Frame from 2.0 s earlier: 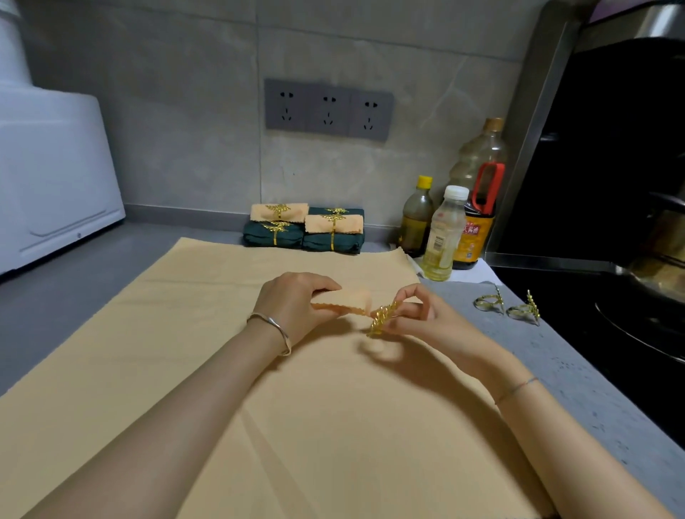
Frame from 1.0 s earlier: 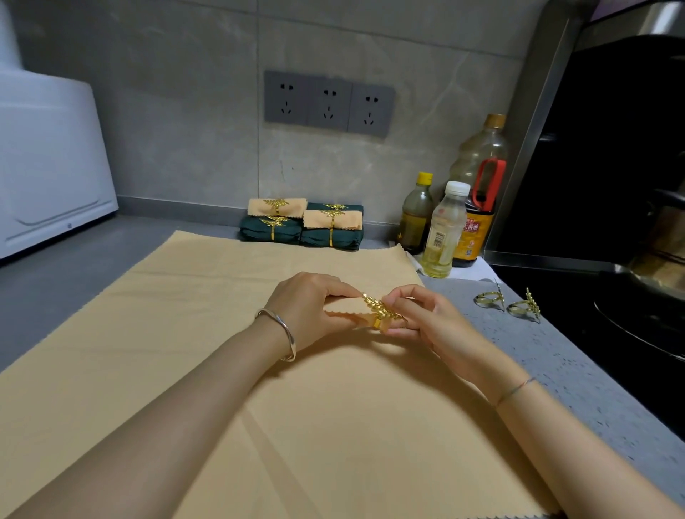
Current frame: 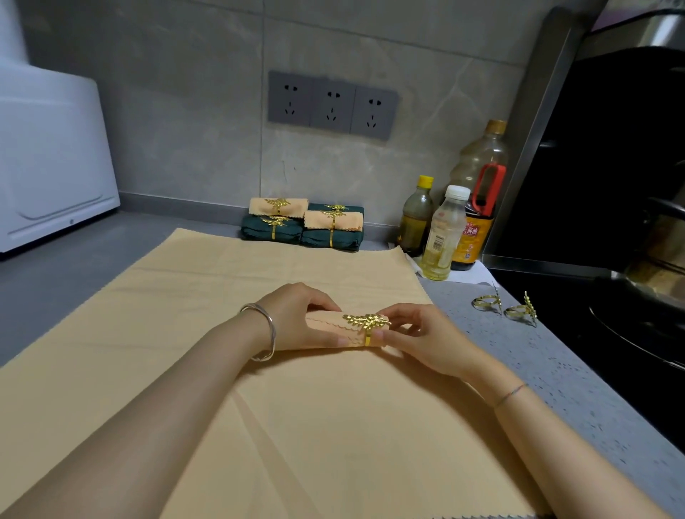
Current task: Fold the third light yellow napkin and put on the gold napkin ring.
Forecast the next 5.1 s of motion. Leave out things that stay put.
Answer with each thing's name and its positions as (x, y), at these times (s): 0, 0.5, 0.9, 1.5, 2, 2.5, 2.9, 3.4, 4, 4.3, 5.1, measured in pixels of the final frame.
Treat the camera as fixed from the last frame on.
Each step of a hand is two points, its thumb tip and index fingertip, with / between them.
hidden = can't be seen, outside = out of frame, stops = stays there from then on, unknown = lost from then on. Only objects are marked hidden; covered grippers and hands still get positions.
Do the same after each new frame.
light yellow napkin: (345, 329) (351, 324) (358, 325) (350, 320) (350, 323) (346, 327) (346, 324) (346, 318) (346, 318) (365, 302) (368, 309)
gold leaf napkin ring: (367, 325) (368, 322) (353, 320) (350, 313) (347, 313) (344, 321) (350, 319) (362, 314) (364, 312) (378, 308) (370, 321)
left hand: (348, 340)/(346, 315) (358, 337)/(354, 310) (364, 337)/(358, 309) (358, 333)/(352, 307) (354, 331)/(349, 308) (341, 346)/(342, 300) (342, 340)/(340, 312) (328, 295)/(310, 295) (331, 299)/(318, 297) (348, 301)/(350, 294) (352, 282)/(354, 266)
right hand: (371, 330)/(367, 321) (372, 338)/(370, 320) (376, 337)/(377, 325) (362, 319)/(361, 316) (373, 321)/(378, 324) (346, 336)/(342, 312) (347, 335)/(342, 309) (358, 327)/(362, 303) (351, 324)/(358, 302) (369, 296)/(367, 285) (362, 283)/(360, 268)

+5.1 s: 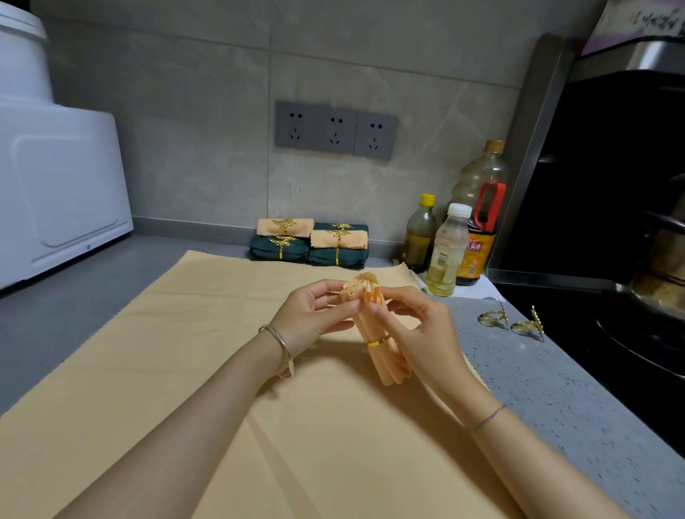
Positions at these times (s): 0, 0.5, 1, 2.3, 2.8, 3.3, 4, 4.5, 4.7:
light yellow napkin: (376, 330) (355, 296) (368, 310) (363, 314) (369, 328) (384, 333) (379, 348) (379, 334) (377, 327)
gold leaf napkin ring: (378, 341) (380, 329) (382, 317) (358, 306) (375, 324) (391, 323) (382, 340) (378, 325) (377, 317)
left hand: (360, 303)/(361, 287) (352, 295)/(352, 285) (350, 289)/(351, 282) (337, 280)/(351, 307) (353, 304)/(362, 301) (365, 314)/(368, 292) (353, 360)/(355, 337) (347, 350)/(343, 312) (341, 332)/(334, 308)
right hand: (369, 304)/(367, 290) (366, 307)/(361, 284) (372, 314)/(375, 284) (397, 318)/(398, 310) (365, 338)/(367, 305) (379, 336)/(383, 320) (393, 366)/(393, 346) (411, 354)/(411, 327) (411, 349)/(397, 330)

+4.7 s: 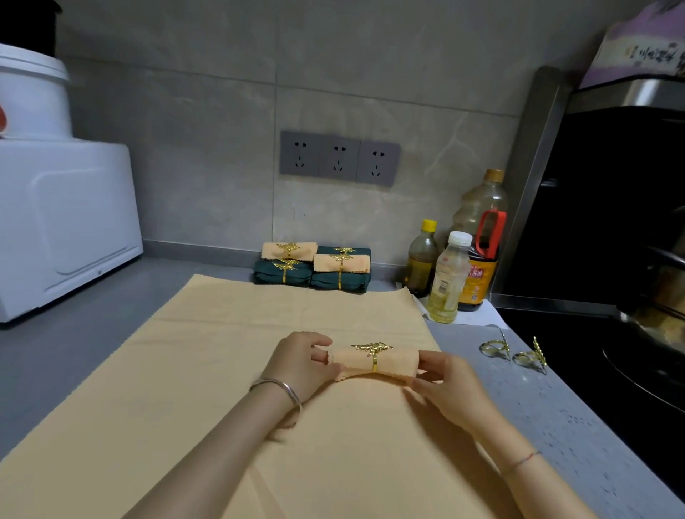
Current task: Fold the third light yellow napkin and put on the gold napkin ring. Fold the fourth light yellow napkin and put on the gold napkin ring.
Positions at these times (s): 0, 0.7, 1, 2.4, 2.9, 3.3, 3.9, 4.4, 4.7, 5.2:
light yellow napkin: (374, 363) (281, 247) (283, 256) stops
gold leaf napkin ring: (374, 353) (280, 244) (283, 254) stops
light yellow napkin: (316, 412) (316, 412) (316, 412) (316, 412) (316, 412) (288, 402) (288, 470) (304, 403) stops
left hand: (340, 364)/(333, 338) (258, 252)/(263, 238) (265, 269)/(260, 247) (298, 381)/(289, 339) outside/(293, 479) outside/(279, 512) outside/(1, 497) (208, 333)/(190, 341) (222, 320)/(216, 322) (210, 318)/(211, 320)
right hand: (409, 382)/(395, 363) (306, 264)/(314, 240) (303, 268)/(310, 240) (321, 355)/(333, 334) outside/(329, 513) outside outside (397, 352)/(404, 365) (381, 340)/(387, 342) (376, 336)/(382, 333)

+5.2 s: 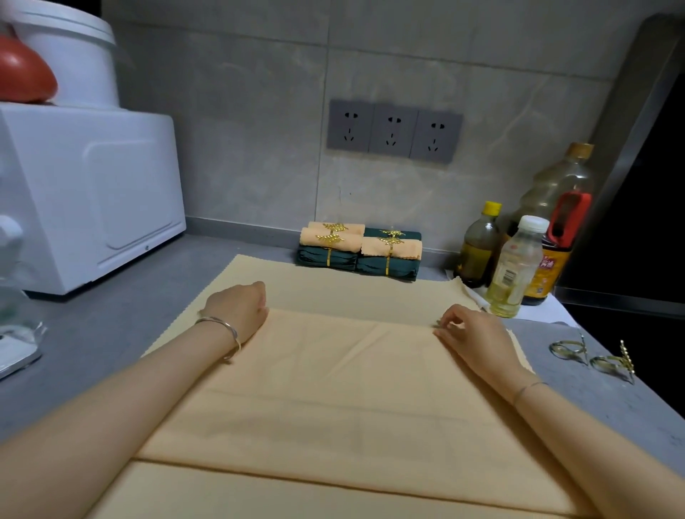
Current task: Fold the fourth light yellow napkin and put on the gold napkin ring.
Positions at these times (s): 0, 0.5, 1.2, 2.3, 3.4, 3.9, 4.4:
light yellow napkin: (348, 391) (357, 385) (357, 385) (358, 414) (359, 408) (356, 408) (352, 428)
left hand: (257, 300)/(258, 303) (344, 394)/(342, 362) (265, 395)/(256, 350) (244, 443)/(280, 402) (262, 350)/(251, 356) (313, 365)/(348, 333) (362, 381)/(361, 345)
right hand: (433, 329)/(440, 326) (370, 380)/(363, 355) (483, 418)/(487, 380) (490, 480)/(447, 433) (462, 372)/(472, 384) (451, 367)/(449, 359) (382, 371)/(375, 359)

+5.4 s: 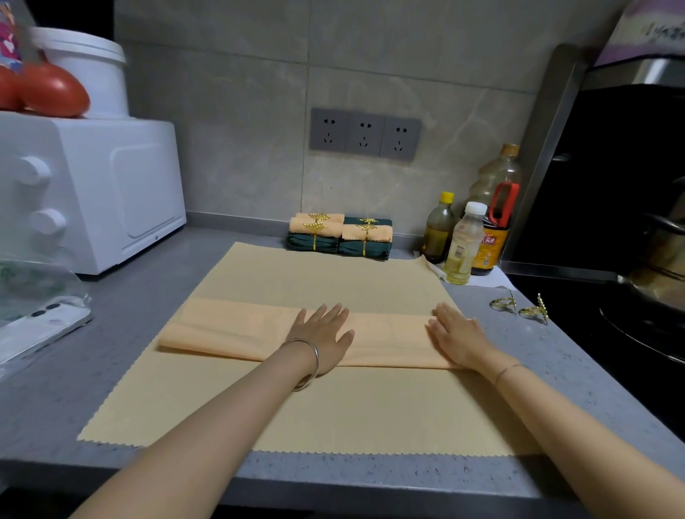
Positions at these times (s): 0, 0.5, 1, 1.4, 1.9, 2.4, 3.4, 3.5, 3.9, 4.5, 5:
light yellow napkin: (359, 338) (359, 338) (359, 338) (359, 338) (342, 326) (300, 349) (345, 328) (347, 311) (346, 294) (350, 293) (372, 319)
left hand: (349, 328)/(346, 305) (336, 325)/(335, 302) (238, 316)/(238, 294) (281, 306)/(280, 304) (301, 307)/(289, 308) (276, 336)/(259, 339) (345, 342)/(356, 336) (327, 326)/(330, 322) (312, 288)/(316, 322) (318, 309)/(305, 317) (336, 331)/(331, 346)
right hand: (430, 318)/(433, 307) (359, 321)/(356, 304) (358, 322)/(356, 304) (335, 322)/(333, 316) (300, 356)/(312, 362) (345, 361)/(336, 361) (373, 353)/(362, 356) (376, 311)/(367, 319) (372, 272)/(370, 280) (364, 313)/(383, 329) (396, 325)/(415, 346)

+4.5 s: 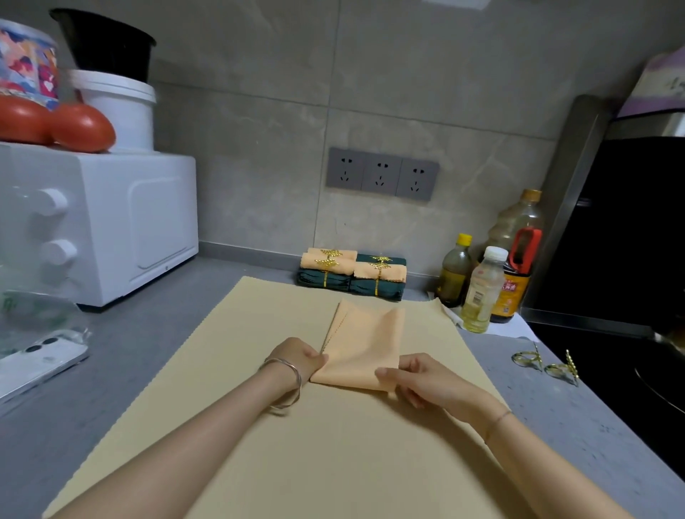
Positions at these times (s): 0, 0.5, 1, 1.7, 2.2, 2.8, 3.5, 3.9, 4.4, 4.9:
light yellow napkin: (362, 346) (384, 376) (384, 371) (384, 372) (386, 373) (386, 369) (386, 426) (391, 389) (382, 380) (386, 382)
left hand: (326, 357)/(311, 366) (345, 384)/(338, 403) (352, 359)/(349, 369) (349, 364)/(344, 373) (363, 366)/(362, 337) (383, 424)/(368, 369) (337, 440)/(373, 410) (347, 402)/(335, 418) (351, 382)/(339, 361) (379, 383)/(379, 357)
right hand: (375, 367)/(396, 386) (410, 383)/(432, 409) (409, 366)/(408, 376) (416, 374)/(424, 391) (407, 404)/(394, 377) (426, 401)/(399, 379) (436, 487)/(399, 424) (423, 407)/(421, 419) (414, 394)/(423, 364) (392, 388)/(403, 363)

